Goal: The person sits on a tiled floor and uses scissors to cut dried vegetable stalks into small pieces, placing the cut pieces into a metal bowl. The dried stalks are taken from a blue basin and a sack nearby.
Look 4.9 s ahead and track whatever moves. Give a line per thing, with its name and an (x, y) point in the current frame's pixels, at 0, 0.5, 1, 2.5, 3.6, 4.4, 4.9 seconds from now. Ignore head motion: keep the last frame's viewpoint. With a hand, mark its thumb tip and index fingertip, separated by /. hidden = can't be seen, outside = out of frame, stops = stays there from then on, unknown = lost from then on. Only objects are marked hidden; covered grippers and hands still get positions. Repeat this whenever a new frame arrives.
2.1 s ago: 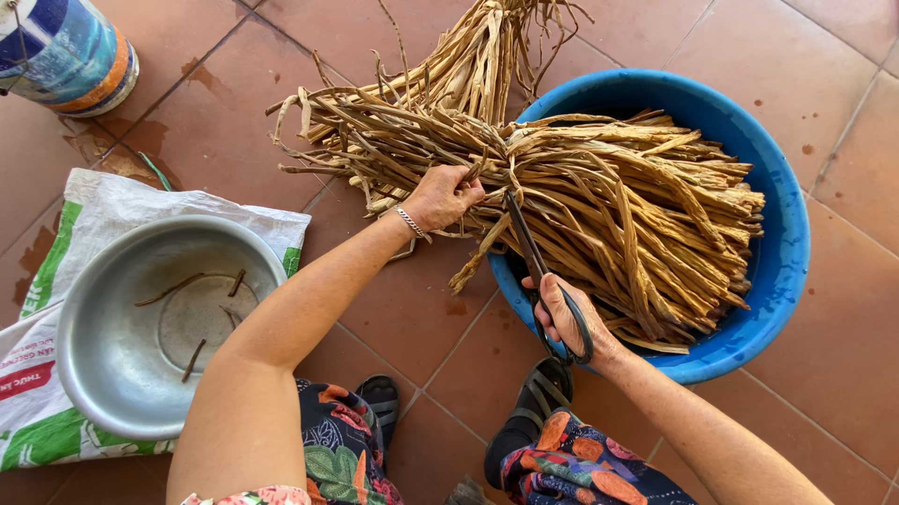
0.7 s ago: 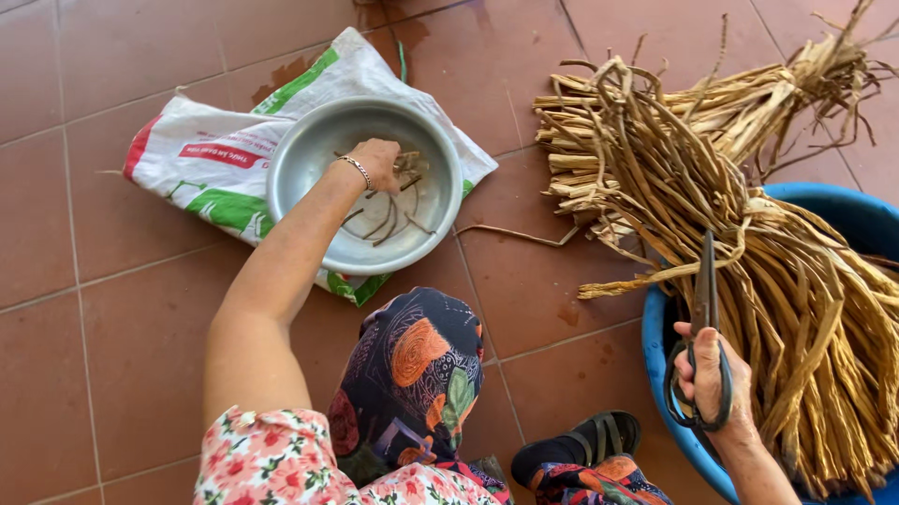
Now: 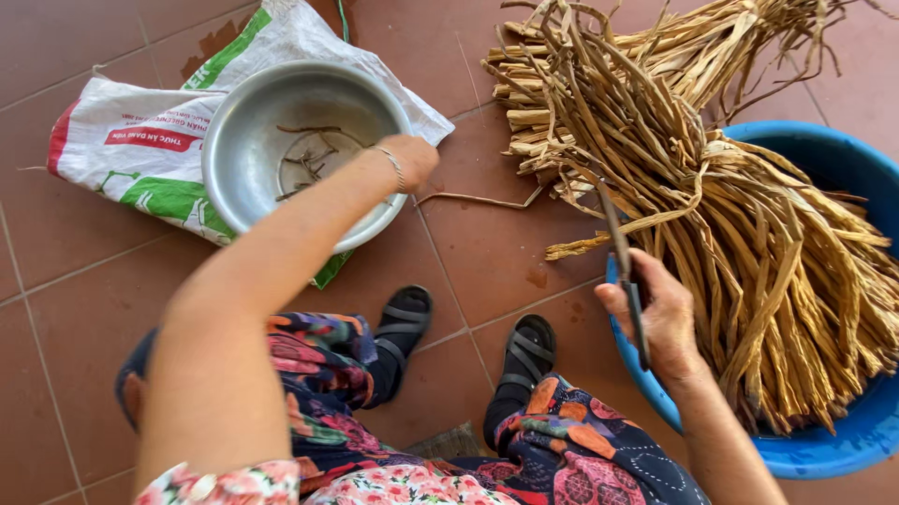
black scissors: (627, 281) (538, 317) (514, 288) (617, 323) (608, 326) (593, 313) (586, 335)
left hand: (411, 179)/(414, 173) (441, 210)/(441, 203) (463, 253)/(462, 254) (564, 185)/(570, 183) (543, 238)/(546, 237) (547, 252)/(550, 252) (523, 232)/(526, 234)
right hand: (599, 286)/(621, 253) (526, 325)/(538, 310) (515, 282)/(501, 294) (608, 335)/(597, 319) (620, 346)/(593, 329) (586, 325)/(582, 317) (597, 346)/(575, 337)

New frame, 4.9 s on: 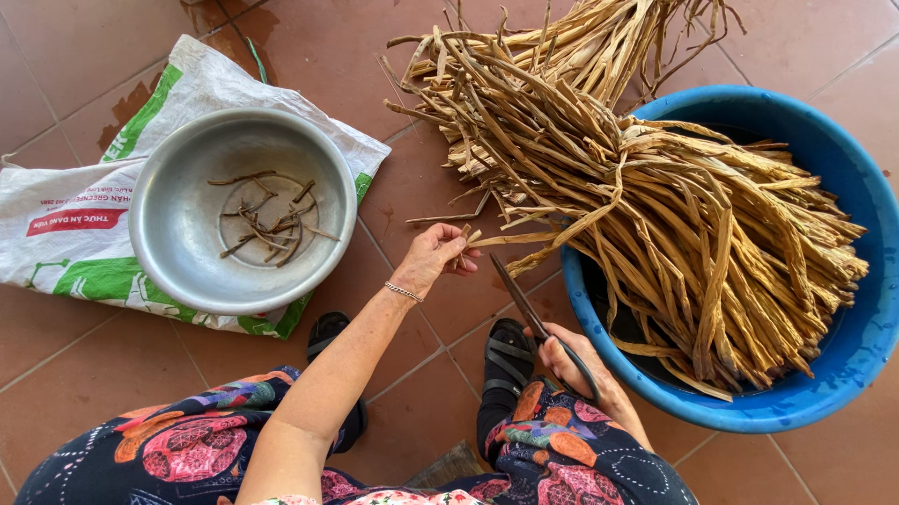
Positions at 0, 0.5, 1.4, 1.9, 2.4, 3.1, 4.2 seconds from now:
black scissors: (538, 327) (527, 312) (541, 314) (512, 325) (507, 308) (512, 289) (502, 286)
left hand: (460, 238)/(464, 239) (466, 260)/(471, 251) (472, 244)/(458, 244) (431, 256)/(432, 258) (446, 257)/(441, 264) (444, 218)/(438, 223) (395, 224)/(398, 223)
right hand: (547, 336)/(530, 330) (521, 320)/(515, 323) (548, 334)/(528, 320) (517, 344)/(502, 325) (503, 325)/(499, 317) (520, 300)/(497, 291) (494, 294)/(487, 294)

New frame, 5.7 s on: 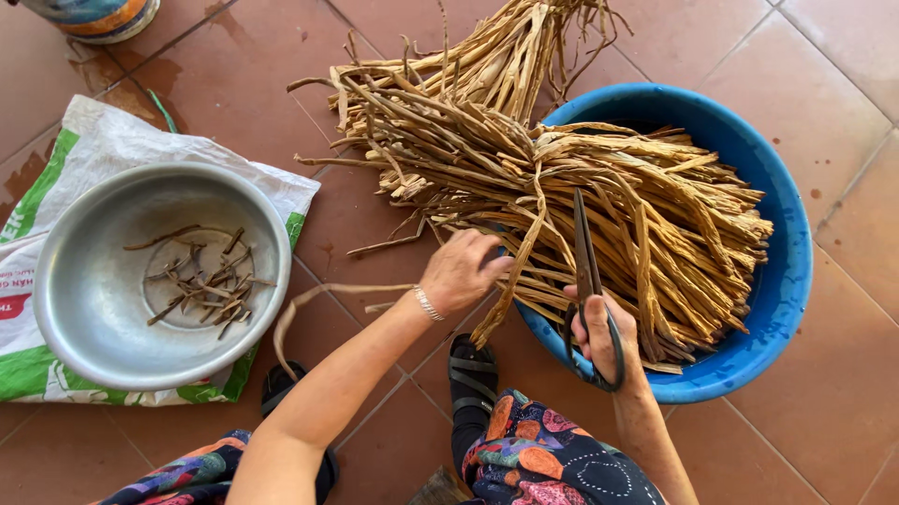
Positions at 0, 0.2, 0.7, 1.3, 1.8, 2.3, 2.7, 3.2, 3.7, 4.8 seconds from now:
black scissors: (590, 292) (597, 289) (621, 267) (632, 187) (624, 277) (632, 278) (582, 339) (586, 341) (569, 346) (537, 324)
large bundle of dried stalks: (583, 196) (583, 196) (598, 200) (594, 186) (589, 188) (591, 204) (593, 221) stops
dried stalk used as a tie: (532, 236) (539, 235) (527, 16) (492, 71) stops
left hand: (506, 267)/(493, 246) (543, 256)/(533, 249) (552, 143)/(548, 100) (487, 246)/(513, 227) (472, 217)/(488, 183) (463, 282)/(497, 246) (443, 252)/(450, 241) (492, 244)/(484, 240) (497, 243)/(487, 241) (503, 250)/(493, 258)
right hand: (594, 296)/(567, 291) (576, 303)/(592, 288) (599, 279)/(625, 267) (609, 190)/(626, 196) (609, 289)/(623, 276) (608, 288)/(627, 280) (570, 359)/(582, 330) (577, 363)/(578, 331) (577, 358)/(554, 345) (558, 329)/(516, 321)

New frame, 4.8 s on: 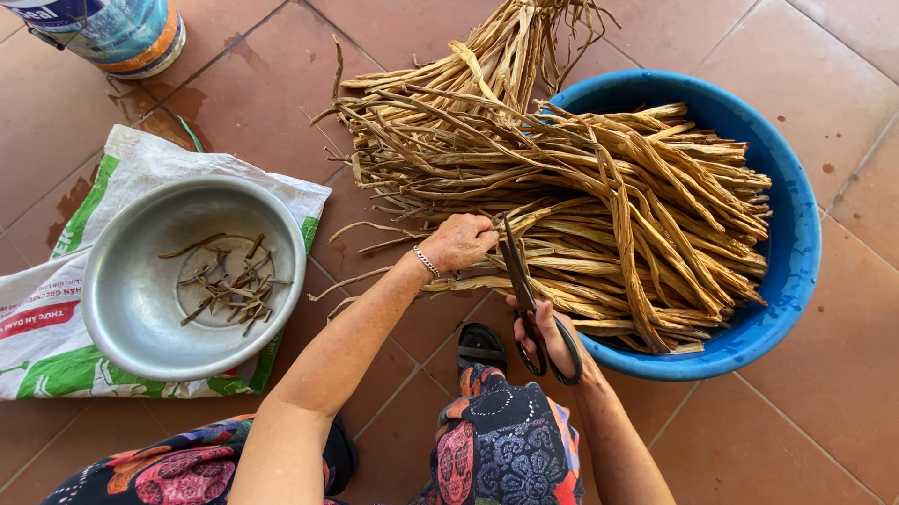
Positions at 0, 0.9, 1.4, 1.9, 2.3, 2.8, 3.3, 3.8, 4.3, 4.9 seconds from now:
black scissors: (528, 302) (545, 304) (541, 317) (511, 302) (512, 294) (525, 301) (507, 312) (493, 298) (492, 304) (476, 302)
left hand: (495, 233)/(486, 243) (495, 220)/(483, 210) (476, 215)/(470, 211) (469, 228)/(466, 235) (473, 241)/(470, 243) (298, 217)/(300, 213) (340, 221)/(339, 226) (443, 248)/(438, 247) (401, 242)/(393, 234) (408, 264)/(402, 264)
right hand: (547, 303)/(510, 301) (557, 312)/(526, 306) (556, 329)/(521, 321) (526, 300)/(493, 306) (526, 293)/(494, 301) (533, 308)/(506, 311) (517, 311)/(493, 319) (500, 297)/(482, 309) (496, 305)/(479, 317) (476, 302)/(470, 318)

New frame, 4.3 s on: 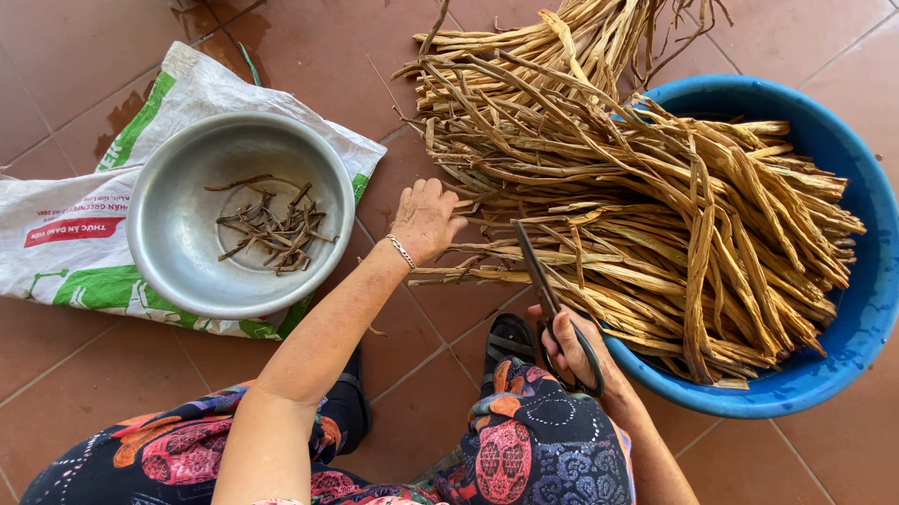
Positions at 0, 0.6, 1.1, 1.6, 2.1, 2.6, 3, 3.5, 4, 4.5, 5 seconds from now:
black scissors: (551, 304) (530, 297) (563, 307) (569, 326) (566, 318) (568, 324) (549, 330) (547, 320) (544, 328) (559, 330) (577, 325)
left hand: (459, 219)/(451, 208) (465, 245)/(458, 243) (484, 236)/(482, 224) (511, 240)/(505, 239) (515, 260)/(511, 268) (290, 197)/(285, 199) (415, 239)/(414, 233) (442, 261)/(441, 259) (470, 253)/(469, 260) (476, 249)/(479, 255) (482, 247)/(479, 237)
right hand: (559, 309)/(531, 313) (534, 299)/(518, 311) (573, 316)/(546, 322) (585, 335)/(552, 338) (565, 328)/(549, 333) (579, 338)/(552, 333) (558, 340)/(544, 334) (552, 329)/(541, 328) (551, 340)/(546, 335) (570, 339)/(561, 358) (584, 318)/(558, 327)

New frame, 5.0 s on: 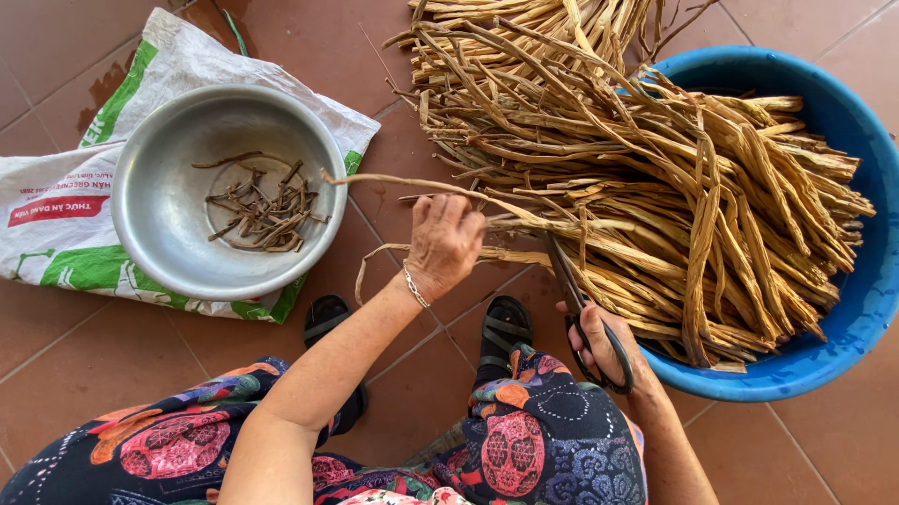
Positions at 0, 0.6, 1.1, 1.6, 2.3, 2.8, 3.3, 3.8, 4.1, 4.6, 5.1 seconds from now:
black scissors: (580, 309) (588, 325) (565, 322) (596, 296) (595, 328) (589, 337) (599, 318) (588, 325) (578, 326) stops
left hand: (484, 228)/(480, 217) (478, 255)/(484, 241) (489, 258)/(484, 256) (456, 209)/(455, 201) (503, 263)/(500, 258) (515, 234)/(512, 233) (509, 229)/(504, 225) (497, 256)/(492, 261) (497, 271)/(494, 270) (519, 266)/(514, 266) (486, 260)/(487, 263)
right hand: (588, 302)/(560, 310) (600, 342)/(576, 329) (582, 334)/(553, 333) (594, 315)/(589, 303) (587, 346)/(588, 334) (582, 348)/(601, 361) (600, 327)/(588, 329) (597, 335)/(576, 327) (582, 337)/(565, 333) (572, 350)/(571, 334) (574, 352)/(581, 337)

